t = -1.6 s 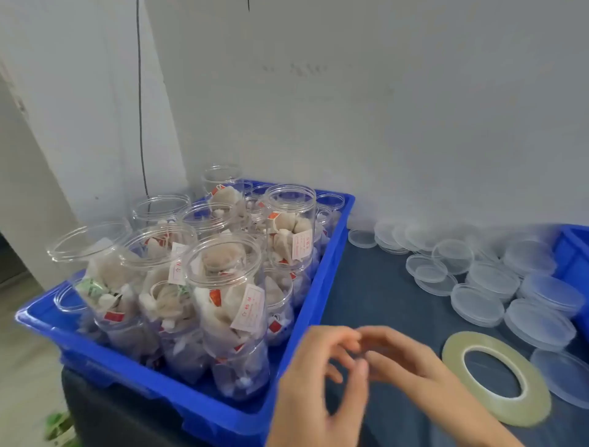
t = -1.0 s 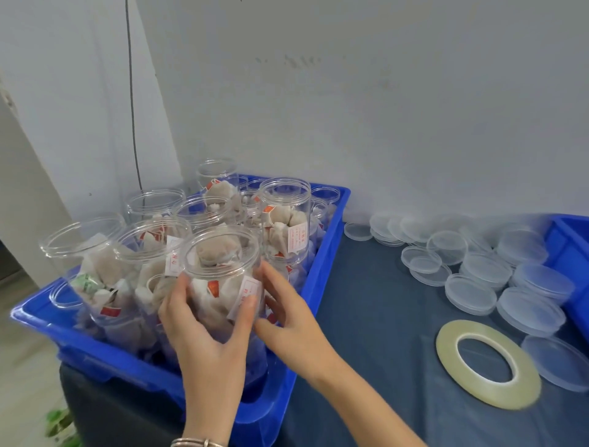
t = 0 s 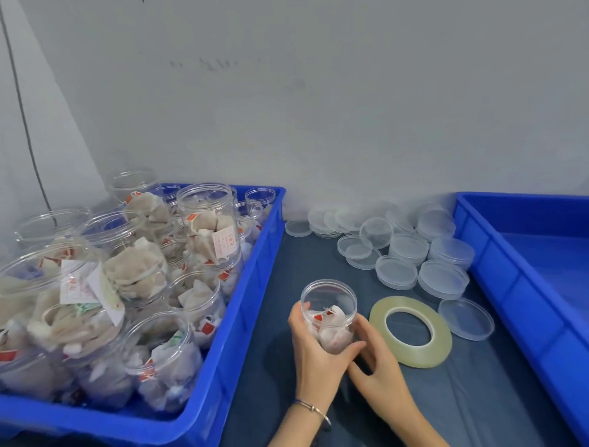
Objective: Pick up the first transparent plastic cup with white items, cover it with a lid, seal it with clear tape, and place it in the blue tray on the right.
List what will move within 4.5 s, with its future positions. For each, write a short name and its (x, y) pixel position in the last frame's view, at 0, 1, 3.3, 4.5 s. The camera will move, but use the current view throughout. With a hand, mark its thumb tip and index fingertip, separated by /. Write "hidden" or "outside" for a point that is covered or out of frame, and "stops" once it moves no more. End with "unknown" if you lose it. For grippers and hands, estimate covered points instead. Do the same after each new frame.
clear plastic cup of tea bags: (329, 318) (346, 320) hidden (362, 350)
round translucent lid: hidden hidden (354, 297) (355, 315)
left hand: (367, 349)/(313, 299) (368, 350)/(339, 304) unknown
right hand: (347, 361)/(346, 315) (483, 341)/(475, 342) (332, 316)/(344, 290) (334, 321)/(330, 310)

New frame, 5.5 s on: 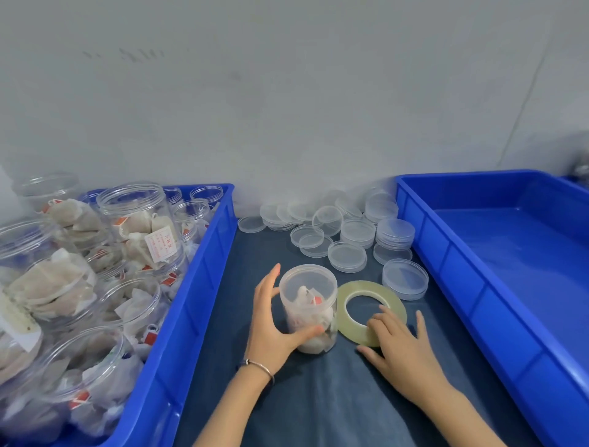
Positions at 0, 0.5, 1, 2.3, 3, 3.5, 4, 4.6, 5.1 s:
yellowish roll of clear tape: (371, 313) (369, 342) (369, 341) (389, 340) (382, 339) (386, 342) (390, 343) (392, 345) (376, 316)
left hand: (326, 331)/(285, 268) (368, 338)/(349, 291) (357, 334)/(356, 316) (343, 326)/(348, 337) (350, 332)/(353, 320) (354, 333)/(355, 331) (349, 328)/(355, 336) (360, 341)/(351, 330) (315, 306)/(320, 314)
right hand: (357, 349)/(371, 336) (375, 349)/(377, 367) (371, 365)/(365, 359) (369, 379)/(369, 369) (361, 371)/(359, 347) (364, 356)/(366, 342) (363, 379)/(367, 372) (375, 376)/(369, 352) (378, 326)/(390, 271)

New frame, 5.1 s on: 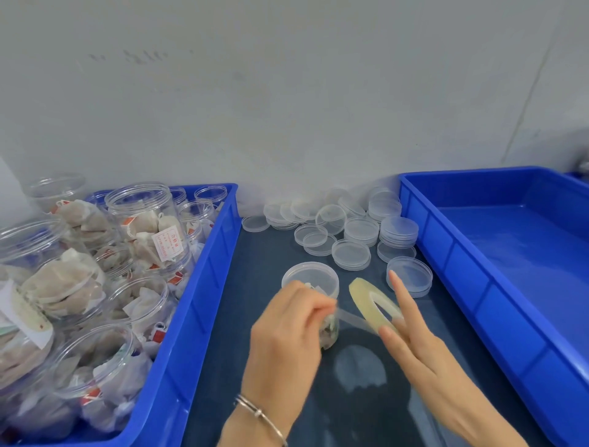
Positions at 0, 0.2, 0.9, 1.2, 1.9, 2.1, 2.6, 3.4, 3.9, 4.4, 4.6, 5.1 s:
clear plastic cup of tea bags: (318, 309) (318, 309) (318, 309) (318, 309) (318, 309) (318, 309) (318, 309) (310, 309) (304, 320) stops
round translucent lid: (310, 278) (310, 278) (310, 278) (310, 278) (310, 278) (310, 278) (310, 278) (308, 282) (303, 293) stops
yellowish roll of clear tape: (382, 312) (401, 295) (390, 291) (388, 292) (387, 294) (388, 294) (387, 294) (377, 313) (402, 323) (405, 259) (391, 255) (350, 249)
left hand: (321, 302)/(327, 311) (297, 325)/(301, 313) (291, 317)/(295, 313) (292, 317)/(295, 313) (290, 320)/(295, 320) (288, 318)/(293, 316) (289, 309)/(287, 303) (338, 318)/(298, 288) (315, 335)/(287, 296) (313, 335)/(285, 297) (311, 338)/(284, 299) (304, 341)/(284, 299)
right hand: (384, 321)/(395, 267) (360, 313)/(344, 274) (366, 331)/(335, 281) (359, 327)/(334, 284) (362, 328)/(335, 288) (363, 329)/(335, 288) (357, 330)/(334, 291) (349, 313)/(361, 280) (408, 317)/(437, 336) (385, 281)/(410, 283) (370, 272)/(394, 276) (327, 265)/(348, 268)

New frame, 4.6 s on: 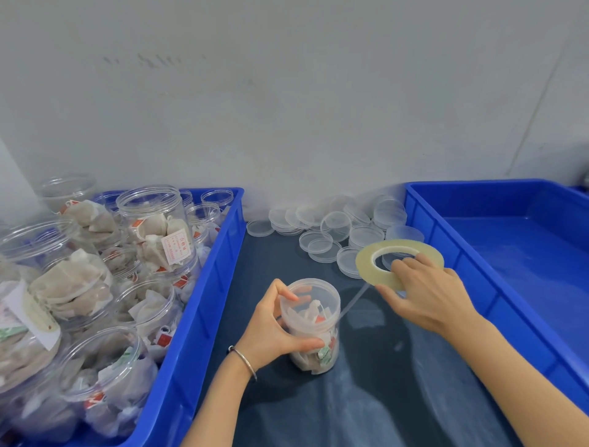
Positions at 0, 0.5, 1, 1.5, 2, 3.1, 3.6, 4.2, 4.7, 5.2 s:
clear plastic cup of tea bags: (312, 329) (311, 332) (310, 328) (313, 325) (308, 330) (305, 324) (308, 326) (311, 316) (297, 291) (304, 296)
round translucent lid: (310, 301) (309, 304) (308, 300) (309, 298) (306, 301) (305, 289) (302, 288) (306, 282) (290, 256) (299, 274)
yellowish roll of clear tape: (399, 265) (357, 258) (354, 265) (371, 268) (366, 262) (358, 271) (365, 270) (381, 277) (392, 284) (357, 325)
left hand: (317, 346)/(290, 306) (310, 349)/(291, 306) (309, 342)/(298, 284) (341, 318)/(294, 275) (320, 336)/(307, 278) (322, 309)/(327, 272) (332, 293)/(325, 272) (333, 282)/(324, 261) (311, 254)/(301, 248) (319, 275)/(313, 260)
right hand: (377, 281)/(402, 286) (334, 273)/(355, 276) (344, 279)/(360, 288) (355, 290)/(371, 286) (358, 280)/(376, 283) (347, 287)/(365, 284) (343, 287)/(365, 287) (345, 305)/(373, 311) (349, 315)/(379, 327) (330, 345)/(345, 298)

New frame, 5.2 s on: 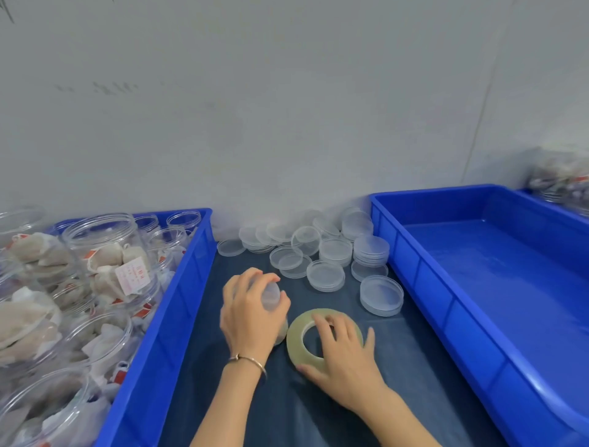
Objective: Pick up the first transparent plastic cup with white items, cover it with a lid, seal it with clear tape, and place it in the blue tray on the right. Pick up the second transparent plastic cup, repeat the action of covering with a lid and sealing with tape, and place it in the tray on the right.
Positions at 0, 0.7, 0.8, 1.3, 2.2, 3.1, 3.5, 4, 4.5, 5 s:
clear plastic cup of tea bags: (269, 316) (479, 244) (466, 264) (406, 223) stops
clear plastic cup of tea bags: (112, 262) (112, 262) (112, 262) (112, 262) (112, 262) (231, 292) (266, 327) (310, 332) (310, 337) (313, 345)
round translucent lid: (262, 294) (483, 218) (469, 242) (408, 209) stops
round translucent lid: (382, 293) (382, 293) (382, 293) (382, 293) (382, 293) (382, 293) (382, 293) (383, 289) (367, 279) (311, 307)
left hand: (282, 294)/(277, 279) (435, 307)/(438, 296) (423, 315)/(426, 317) (396, 314)/(400, 317) (116, 280)/(51, 279) (257, 312)/(207, 278) (299, 345)/(257, 308) (339, 360)/(299, 309) (336, 371)/(300, 317) (339, 360)/(307, 305)
right hand: (297, 364)/(312, 314) (447, 251)/(498, 236) (442, 265)/(487, 255) (441, 255)/(440, 232) (125, 306)/(163, 248) (228, 349)/(243, 303) (307, 347)/(297, 312) (367, 299)/(390, 287) (362, 266)/(367, 262) (289, 312)/(293, 284)

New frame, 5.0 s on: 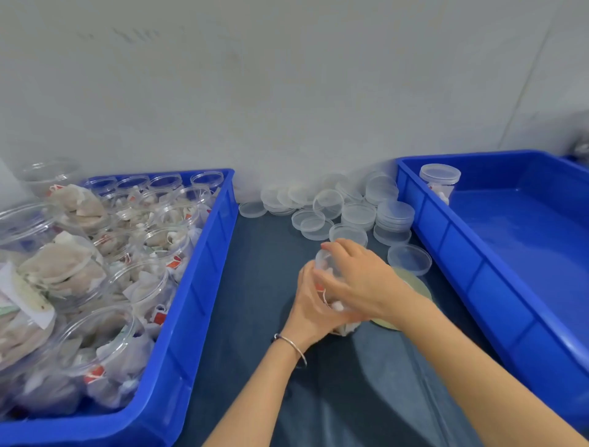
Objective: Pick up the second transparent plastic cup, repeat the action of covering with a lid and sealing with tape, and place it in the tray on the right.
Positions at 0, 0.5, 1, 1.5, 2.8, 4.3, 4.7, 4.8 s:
clear plastic cup of tea bags: (339, 300) (344, 309) (344, 310) (344, 310) (336, 298) stops
round translucent lid: (339, 264) (342, 269) (345, 274) (343, 282) (337, 272) stops
yellowish roll of clear tape: (396, 298) (396, 298) (396, 298) (396, 298) (414, 283) (449, 259) (424, 310) (426, 299)
left hand: (364, 314)/(333, 262) (360, 297)/(358, 275) (349, 301)/(343, 276) (360, 320)/(336, 275) (391, 278)/(391, 281) (326, 249)/(332, 253) (303, 318)/(311, 320) (302, 311)/(310, 316)
right hand: (317, 267)/(321, 242) (316, 289)/(331, 276) (299, 295)/(315, 278) (355, 253)/(344, 236) (400, 321)/(384, 293) (425, 267)/(413, 228) (388, 314)/(375, 280) (389, 308)/(375, 272)

